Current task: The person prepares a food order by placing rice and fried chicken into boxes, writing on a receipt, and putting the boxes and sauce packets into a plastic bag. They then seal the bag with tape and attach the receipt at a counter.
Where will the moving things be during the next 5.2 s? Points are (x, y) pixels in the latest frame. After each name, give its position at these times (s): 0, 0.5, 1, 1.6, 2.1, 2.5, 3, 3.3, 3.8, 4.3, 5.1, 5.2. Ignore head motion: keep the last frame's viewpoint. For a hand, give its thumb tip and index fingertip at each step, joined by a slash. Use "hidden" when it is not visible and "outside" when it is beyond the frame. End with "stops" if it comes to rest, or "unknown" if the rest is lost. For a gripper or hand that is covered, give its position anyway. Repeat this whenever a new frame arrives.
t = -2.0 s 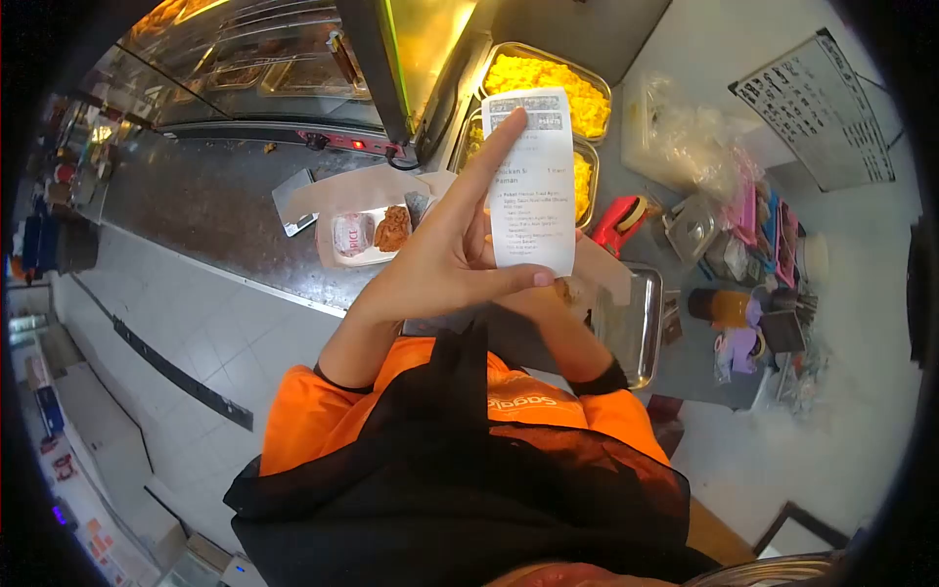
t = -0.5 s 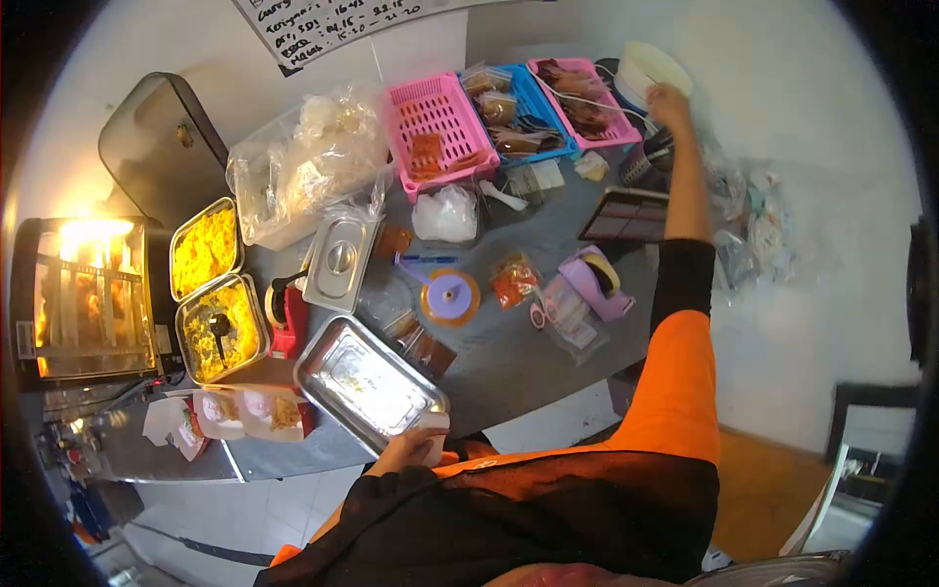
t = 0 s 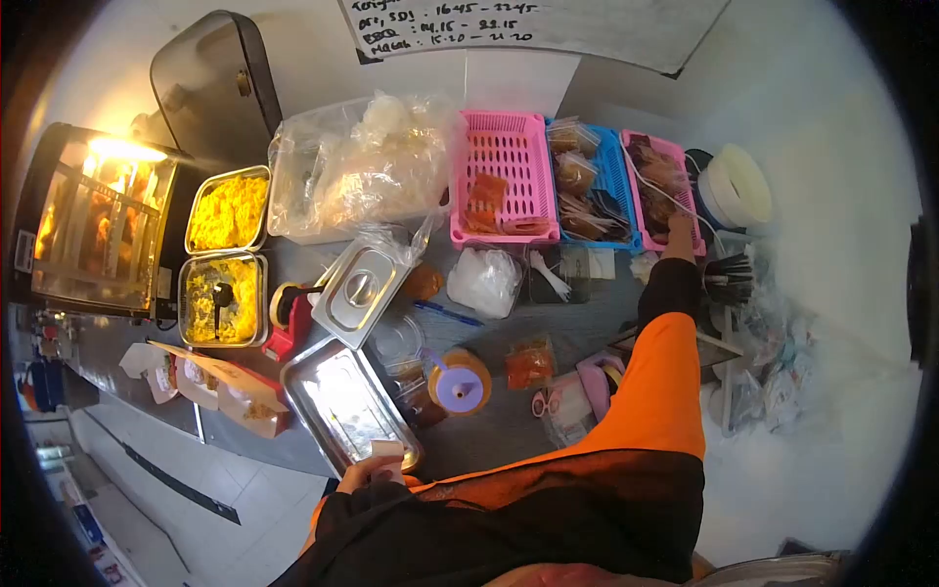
white printed paper receipt: (387, 453) (384, 455) (367, 450) (351, 457) (363, 451) (290, 431) (173, 413) (116, 403) (175, 435) (248, 462) (296, 451) (298, 450)
small packet of dark red sauce: hidden hidden hidden hidden hidden (481, 148) (212, 426) (134, 400) (167, 390) stops
blue ballpoint pen: (449, 313) (449, 313) (449, 313) (449, 313) (449, 313) (449, 313) hidden hidden hidden (337, 491) (331, 474) (327, 472)
left hand: (389, 470)/(399, 459) (389, 479)/(398, 464) (377, 476)/(383, 457) (366, 482)/(370, 463) (375, 478)/(378, 459) (310, 455)/(311, 439) (186, 434)/(188, 426) (123, 406)/(124, 403) (148, 394)/(151, 392) (253, 471)/(251, 448) (309, 472)/(294, 443) (309, 471)/(295, 442)
right hand: (669, 208)/(674, 208) (663, 219)/(661, 219) (680, 228)/(684, 219) (673, 226)/(677, 218) (707, 214)/(714, 210) (466, 174)/(479, 95) (348, 367)/(350, 350) (472, 296)/(479, 288) (471, 307)/(482, 295) (313, 466)/(322, 453) (313, 468)/(314, 466) (309, 464)/(310, 463)

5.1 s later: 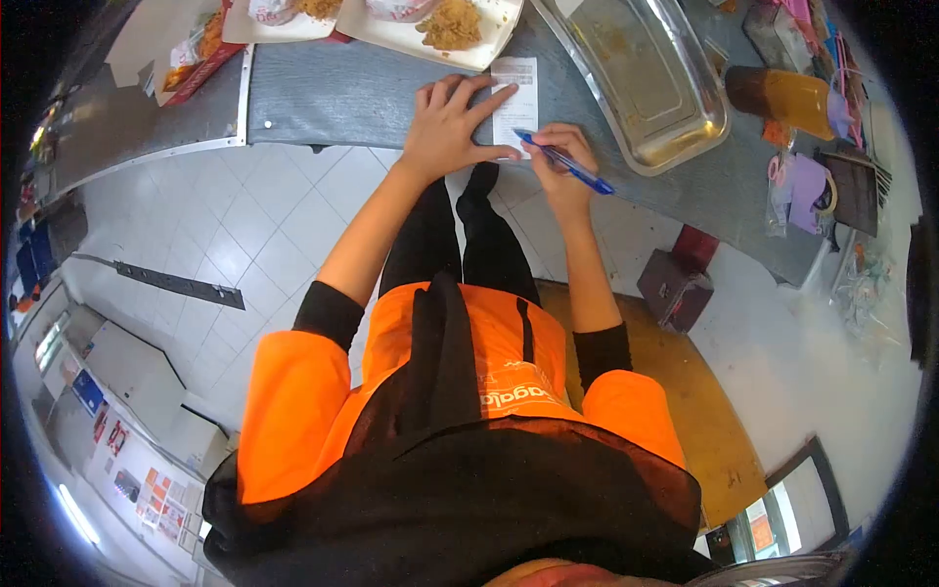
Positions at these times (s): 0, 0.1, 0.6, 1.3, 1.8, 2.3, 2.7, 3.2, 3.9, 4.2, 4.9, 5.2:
red and white takeaway box with sauced chicken: (183, 56) (183, 56) (183, 56) (183, 56) (183, 56) (183, 56) (183, 56) (202, 52) (170, 94) (146, 106) (141, 107) (152, 88)
blue ballpoint pen: (565, 161) (556, 156) (553, 158) (567, 166) (599, 184) (566, 183) (520, 99) (498, 92) stops
left hand: (516, 153)/(515, 90) (513, 153)/(516, 90) (512, 151)/(514, 84) (515, 158)/(513, 85) (516, 160)/(513, 85) (515, 158)/(510, 83) (400, 99)/(372, 72) (181, 88)/(165, 91) (151, 126)/(168, 123) (132, 128)/(150, 122) (145, 85)/(146, 82) (139, 103)/(139, 99)
right hand: (531, 145)/(541, 140) (523, 138)/(533, 134) (531, 133)/(539, 127) (540, 142)/(550, 137) (565, 148)/(579, 149) (540, 156)/(545, 151) (536, 107)/(516, 66) (240, 88)/(224, 72) (179, 79)/(213, 59) (166, 94)/(190, 78) (168, 50)/(169, 36) outside

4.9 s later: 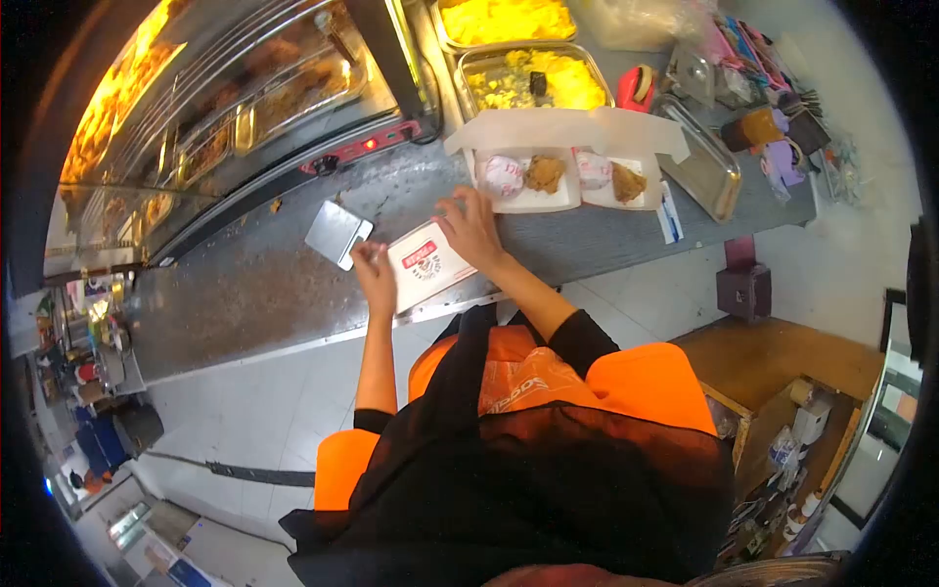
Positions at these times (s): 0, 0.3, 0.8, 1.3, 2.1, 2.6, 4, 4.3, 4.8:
white printed paper receipt: (669, 214) (669, 214) (669, 214) (669, 214) (669, 214) (669, 214) (677, 200) (686, 200) (673, 228)
red and white takeaway box with sauced chicken: (427, 264) (400, 254) (410, 250) stops
blue ballpoint pen: (671, 217) (671, 217) (671, 217) (671, 217) (671, 217) (671, 217) (681, 207) (694, 195) (694, 198)
left hand: (384, 250)/(380, 248) (372, 269)/(358, 267) (399, 273)/(384, 268) (404, 271)/(388, 266) (392, 274)/(381, 275) (393, 275)/(390, 278) (677, 224)/(666, 209) (679, 225)/(680, 205) (665, 246)/(670, 227)
right hand: (447, 212)/(452, 199) (663, 117)/(668, 115) (632, 151)/(640, 148) (644, 143)/(646, 145) (629, 130)/(620, 135) (371, 268)/(365, 253) (687, 225)/(689, 215) (704, 205)/(710, 199) (636, 114)/(631, 116)

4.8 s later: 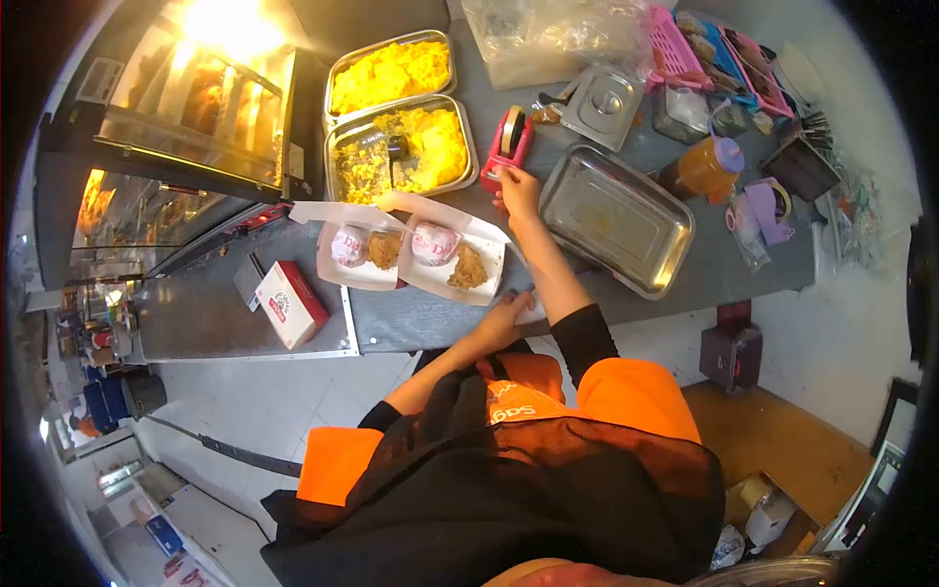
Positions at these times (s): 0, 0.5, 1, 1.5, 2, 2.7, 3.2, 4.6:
white printed paper receipt: (531, 308) (492, 326) (368, 315) (281, 304) (275, 303) (277, 289) (270, 307) (757, 231)
red and white takeaway box with sauced chicken: (291, 304) (291, 304) (291, 304) (291, 304) (291, 304) (290, 298) (288, 312) (744, 241)
left hand: (521, 327)/(530, 306) (480, 341)/(489, 323) (368, 325)/(357, 306) (286, 316)/(273, 303) (286, 319)/(261, 285) (301, 292)/(260, 285) (293, 294)/(268, 312) (760, 250)/(754, 226)
right hand: (493, 172)/(494, 173) (477, 194)/(483, 187) (491, 193)/(511, 186) (263, 276)/(262, 265) (264, 286)/(266, 274) (408, 379)/(424, 392) (612, 453)/(607, 461) (861, 243)/(864, 240)

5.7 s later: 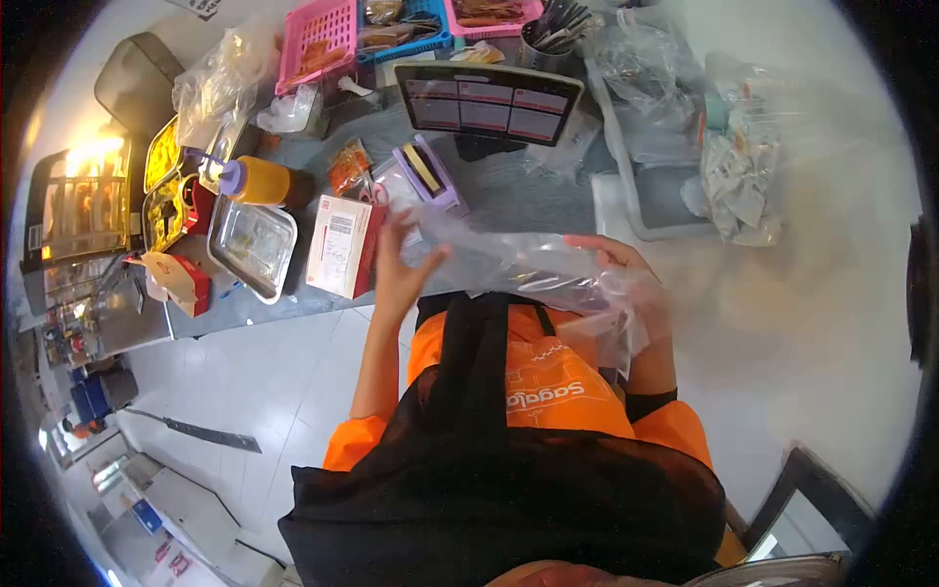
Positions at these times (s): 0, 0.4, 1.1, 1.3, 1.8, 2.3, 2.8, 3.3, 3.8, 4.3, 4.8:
white printed paper receipt: (337, 247) (337, 247) (337, 247) (337, 247) (337, 247) (337, 247) (337, 247) (309, 253) (323, 254) (337, 256) (352, 257)
red and white takeaway box with sauced chicken: (345, 247) (345, 247) (345, 247) (345, 247) (345, 247) (345, 247) (345, 247) (328, 237) (354, 257) (357, 244) (370, 248)
clear plastic carrier bag: (536, 274) (549, 285) (531, 274) (503, 299) (499, 285) (502, 274) (385, 309) (369, 316) (305, 254) (336, 271) (345, 269)
left hand: (452, 254)/(430, 217) (470, 274)/(477, 244) (494, 284)/(479, 298) (424, 293)/(416, 288) (400, 293)/(393, 290) (437, 281)/(421, 252) (315, 297)/(308, 278) (315, 319)/(316, 311) (261, 227)/(272, 213) (297, 234)/(313, 233) (289, 253)/(282, 239)
right hand: (599, 258)/(573, 236) (537, 249)/(501, 248) (488, 293)/(500, 293) (554, 248)/(562, 255) (571, 229)/(583, 239) (508, 236)/(518, 228) (408, 306)/(394, 301) (336, 257)/(277, 245) (338, 299)/(346, 231) (312, 278)/(367, 220) (358, 294)/(346, 239)

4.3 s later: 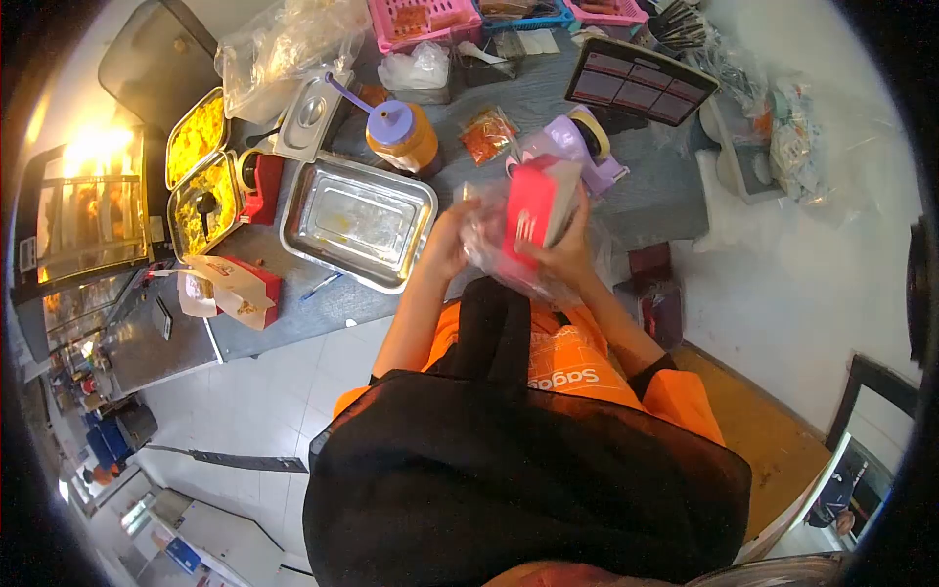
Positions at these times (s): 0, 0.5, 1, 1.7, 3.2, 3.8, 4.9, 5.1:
white printed paper receipt: (515, 223) (531, 225) (533, 224) (537, 223) (517, 244) (526, 223) (584, 171) (539, 200)
red and white takeaway box with sauced chicken: (540, 210) (541, 216) (534, 223) (535, 224) (511, 244) (524, 229) (573, 178) (528, 205)
clear plastic carrier bag: (506, 242) (533, 237) (516, 230) (528, 230) (524, 234) (539, 218) (561, 170) (543, 218)
left hand: (477, 198)/(491, 198) (468, 221)/(457, 203) (447, 215)/(417, 214) (480, 206)/(458, 187) (506, 257)/(496, 255) (504, 235)/(483, 210) (527, 243)/(506, 183) (611, 323)/(616, 250)
right hand: (525, 243)/(575, 182) (548, 262)/(547, 202) (461, 134)/(461, 113) (526, 145)/(520, 135) (513, 185)/(515, 165) (539, 197)/(540, 187) (564, 243)/(568, 198) (493, 240)/(501, 209)

